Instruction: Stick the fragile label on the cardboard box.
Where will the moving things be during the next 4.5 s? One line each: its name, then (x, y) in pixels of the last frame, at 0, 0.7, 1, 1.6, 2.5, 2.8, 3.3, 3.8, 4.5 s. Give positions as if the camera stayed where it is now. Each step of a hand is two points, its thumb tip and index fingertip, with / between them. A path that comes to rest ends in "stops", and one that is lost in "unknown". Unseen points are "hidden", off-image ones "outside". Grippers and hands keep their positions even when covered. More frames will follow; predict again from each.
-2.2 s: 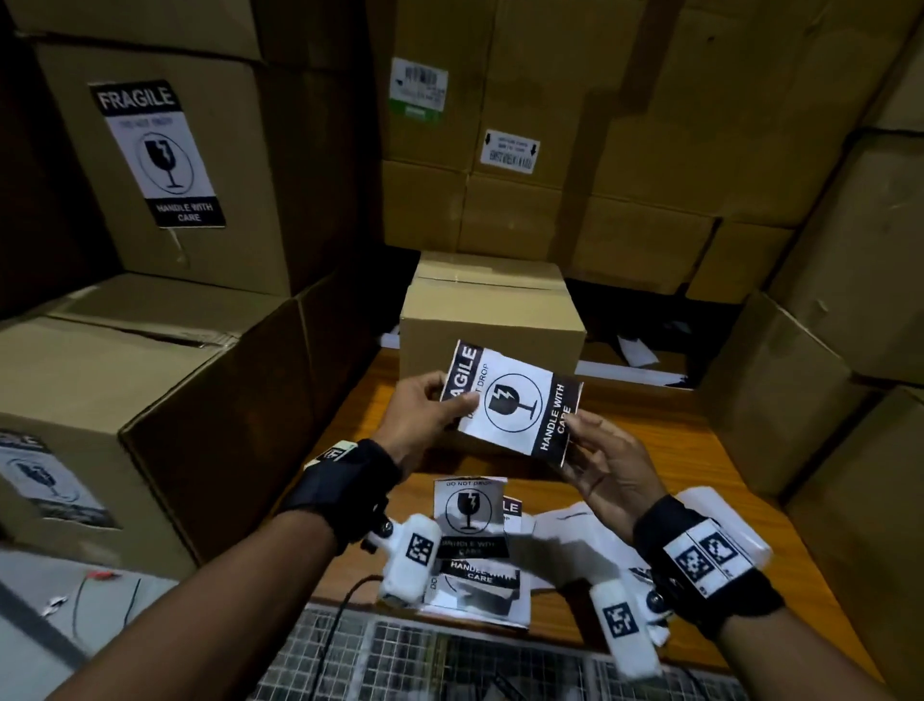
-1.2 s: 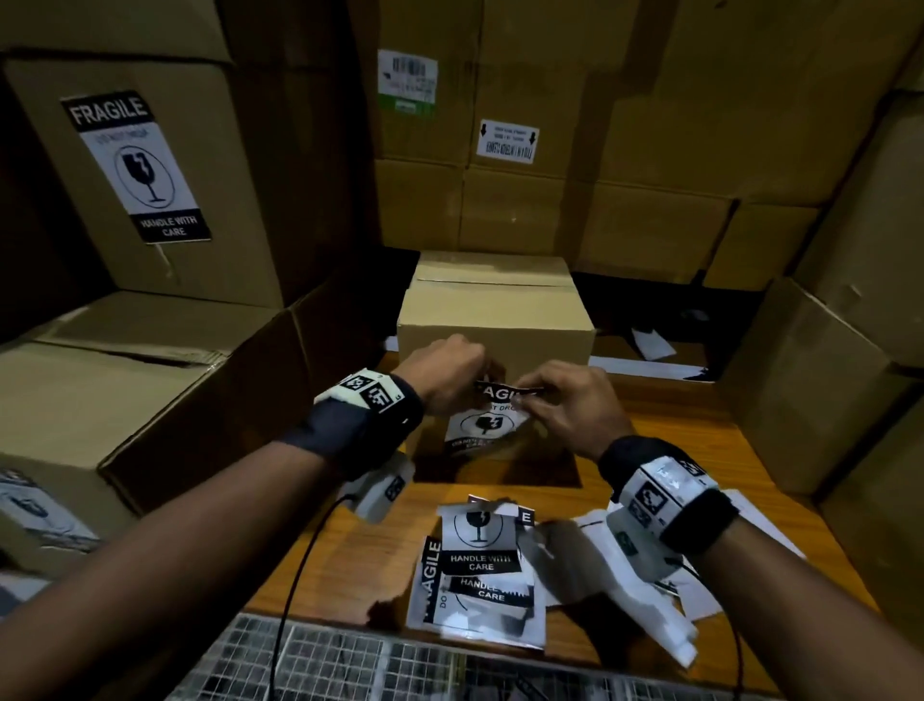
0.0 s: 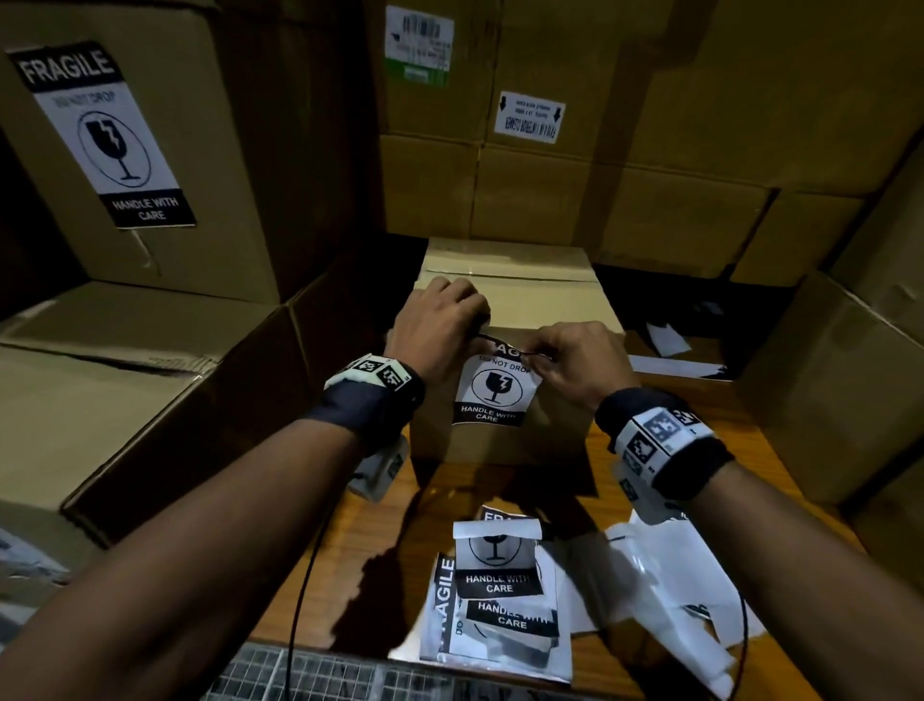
left hand: (493, 347)/(481, 314) (488, 337)/(479, 316) (488, 337)/(481, 313) (484, 337)/(479, 315) (481, 365)/(481, 320) (473, 353)/(480, 313) (480, 368)/(478, 326) (472, 339)/(481, 310) (477, 336)/(484, 313)
right hand: (529, 356)/(528, 350) (542, 352)/(543, 330) (558, 354)/(553, 344) (511, 341)/(527, 316) (546, 375)/(542, 315) (560, 390)/(545, 317) (528, 397)/(543, 318) (513, 406)/(501, 388) (524, 416)/(526, 405)

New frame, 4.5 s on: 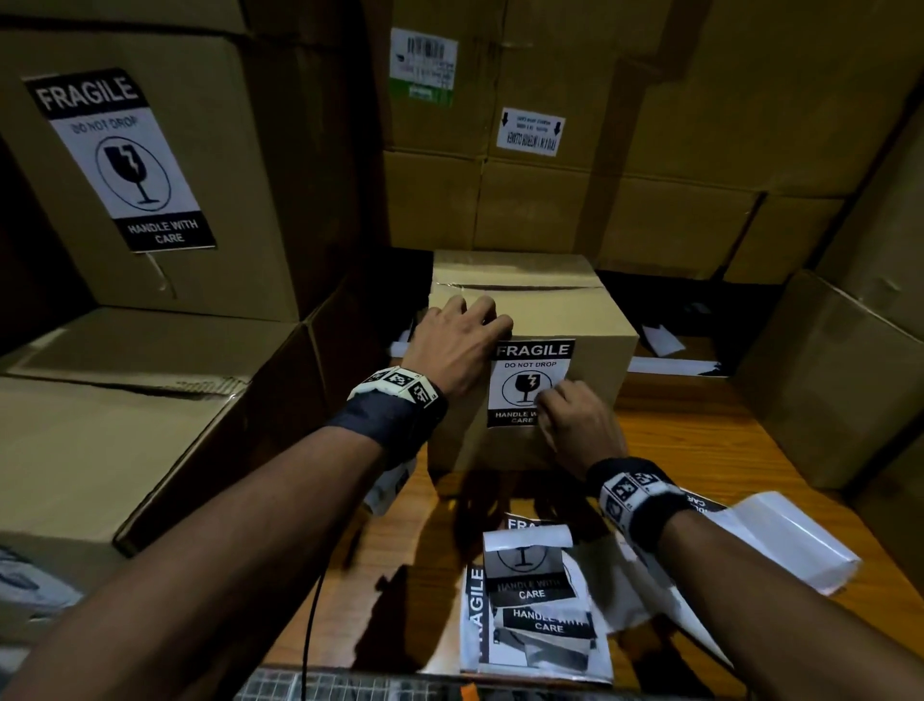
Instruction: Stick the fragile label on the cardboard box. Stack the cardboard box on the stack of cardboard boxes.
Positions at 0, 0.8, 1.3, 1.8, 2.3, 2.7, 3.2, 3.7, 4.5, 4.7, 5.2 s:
fragile label: (527, 383) (530, 383) (529, 381) (527, 385) (542, 382) (656, 336) (30, 439) outside outside outside outside
small cardboard box: (530, 358) (529, 358) (527, 357) (521, 362) (531, 360) (614, 302) hidden outside outside (167, 332) (167, 332)
left hand: (497, 344)/(502, 322) (494, 346)/(503, 321) (494, 343)/(502, 321) (474, 367)/(485, 311) (471, 379)/(475, 308) (518, 328)/(525, 173) unknown
right hand: (543, 421)/(544, 410) (534, 436)/(531, 427) (497, 443)/(504, 433) (587, 376)/(593, 314) (612, 379)/(618, 315) (781, 332)/(854, 185) unknown

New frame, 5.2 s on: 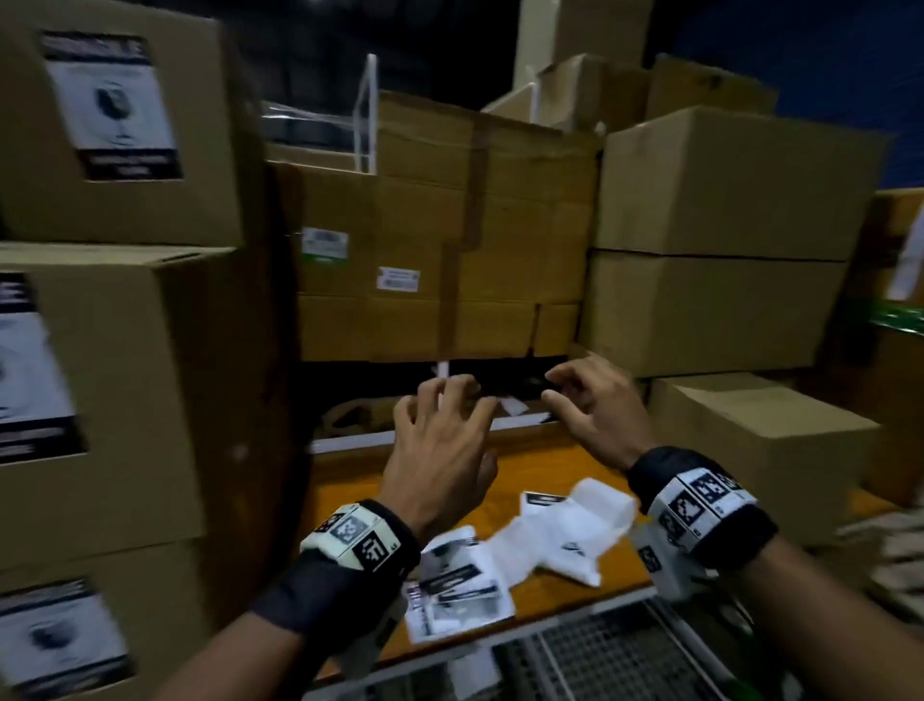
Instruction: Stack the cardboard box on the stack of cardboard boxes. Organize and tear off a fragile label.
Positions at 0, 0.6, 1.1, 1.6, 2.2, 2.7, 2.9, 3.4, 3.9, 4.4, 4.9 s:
small cardboard box: (762, 451) (762, 451) (773, 455) (778, 444) (497, 398) (447, 424) (450, 421) (461, 421) stops
fragile label with torn backing: (448, 561) (448, 561) (448, 561) (448, 561) (448, 561) (448, 561) (448, 561) (459, 564) (467, 543) (471, 539) (460, 492)
strip of fragile labels: (462, 595) (462, 595) (462, 595) (462, 595) (462, 595) (462, 595) (462, 595) (462, 595) (472, 585) (476, 571) (470, 576)
left hand: (486, 463)/(486, 409) (788, 472)/(766, 409) (760, 466)/(760, 423) (756, 449)/(749, 404) (465, 413)/(463, 376) (410, 439)/(409, 404) (411, 436)/(401, 406) (451, 542)/(449, 518) (453, 541)/(454, 530) (447, 540)/(453, 527) (432, 471)/(432, 469)
right hand: (546, 393)/(549, 382) (826, 441)/(798, 407) (827, 464)/(812, 418) (844, 443)/(839, 406) (555, 396)/(545, 372) (497, 416)/(488, 397) (492, 414)/(488, 398) (485, 551)/(481, 553) (491, 562)/(483, 560) (500, 565)/(479, 559) (492, 553)/(477, 551)

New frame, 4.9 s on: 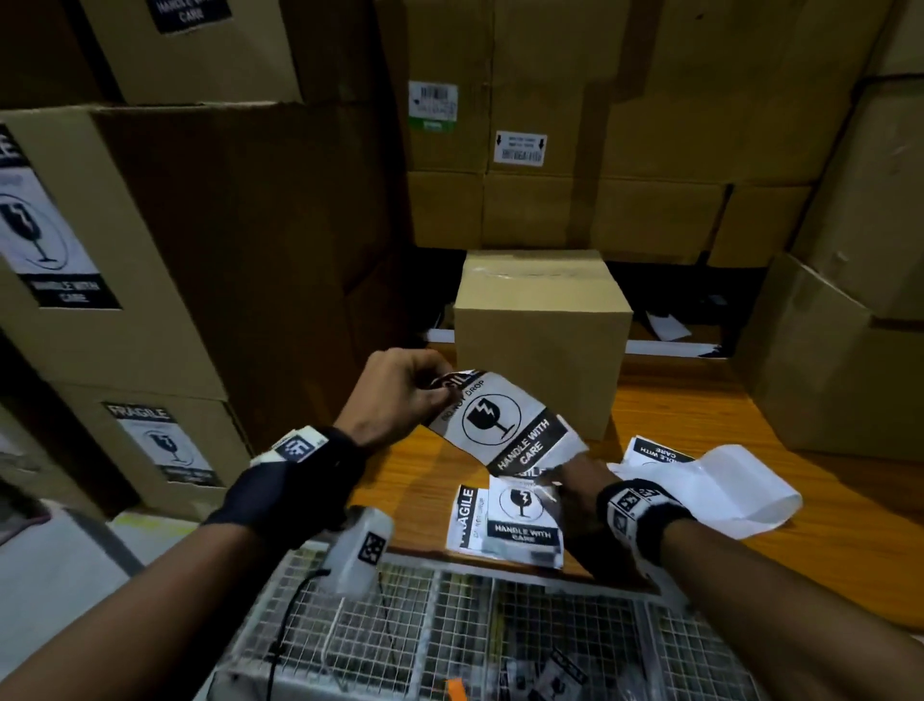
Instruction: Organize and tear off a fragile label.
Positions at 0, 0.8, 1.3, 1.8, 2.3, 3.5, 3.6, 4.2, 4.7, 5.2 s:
fragile label with torn backing: (494, 422) (509, 449) (531, 412) (523, 379) (519, 366) (520, 363) (521, 363) (518, 349) (523, 357) (523, 358)
strip of fragile labels: (523, 506) (547, 510) stops
left hand: (457, 390)/(456, 389) (497, 403)/(499, 397) (512, 385)/(517, 381) (522, 337)/(512, 297) (507, 327)/(511, 296) (505, 325)/(509, 300) (505, 322)/(511, 298) (506, 313)/(514, 291) stops
right hand: (552, 491)/(540, 483) (579, 399)/(572, 381) (540, 383)/(540, 378) (551, 354)/(555, 349) (544, 340)/(542, 333) (544, 325)/(541, 301) (550, 324)/(541, 301) (507, 386)/(510, 367) (541, 446)/(532, 426) (562, 407)/(570, 410)

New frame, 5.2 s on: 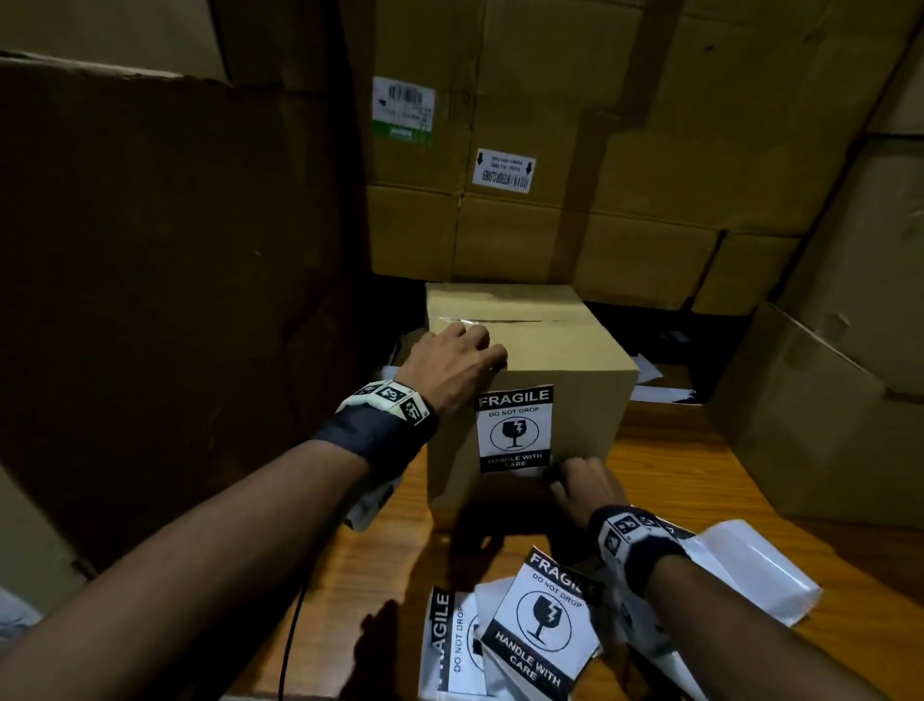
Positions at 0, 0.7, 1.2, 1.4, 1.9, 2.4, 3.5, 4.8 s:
small cardboard box: (525, 393) (527, 393) (526, 392) (523, 393) (515, 401) (684, 324) hidden hidden
fragile label with torn backing: (514, 429) (514, 429) (515, 432) (515, 430) (512, 430) (651, 382) hidden hidden
left hand: (493, 376)/(501, 347) (491, 380)/(502, 348) (506, 391)/(502, 347) (496, 374)/(499, 344) (462, 405)/(466, 355) (557, 342)/(575, 230) unknown
right hand: (552, 480)/(560, 482) (556, 428)/(563, 383) (522, 400)/(545, 367) (532, 384)/(543, 362) (573, 412)/(586, 359) (778, 349)/(842, 244) unknown

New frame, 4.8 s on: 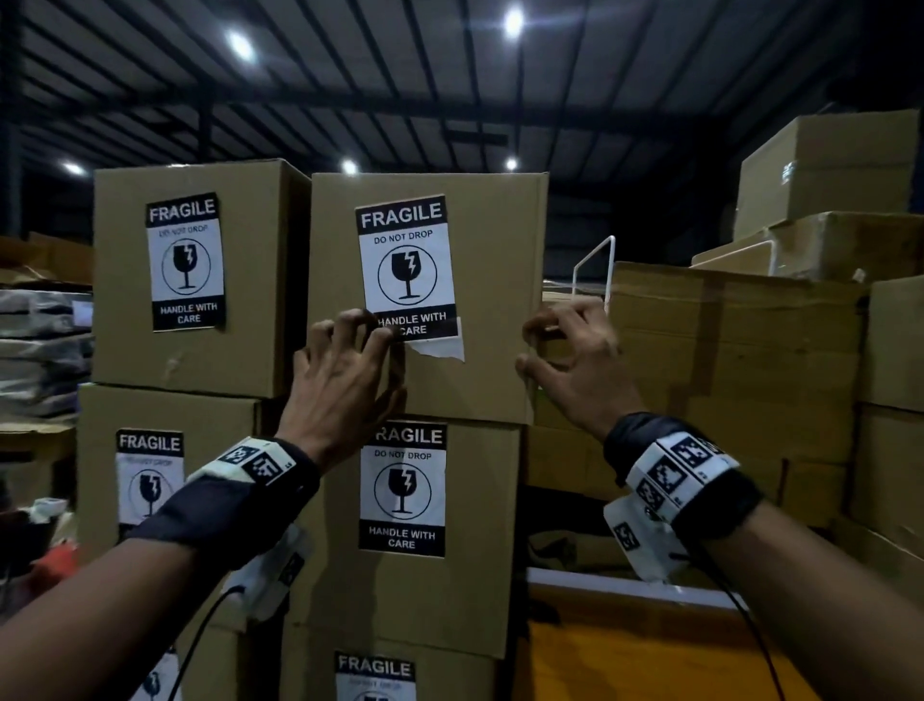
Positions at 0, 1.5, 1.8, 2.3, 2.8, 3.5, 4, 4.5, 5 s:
small cardboard box: (426, 296) hidden hidden hidden hidden (680, 354) hidden hidden hidden
small cardboard box: (895, 344) (895, 344) outside outside outside (725, 483) (677, 613) (673, 601) (684, 603)
left hand: (401, 391)/(388, 339) outside outside outside outside (801, 607)/(795, 538) outside/(681, 645) outside/(656, 694) outside
right hand: (521, 360)/(532, 330) outside outside outside outside (917, 599)/(918, 537) outside/(770, 645) outside outside

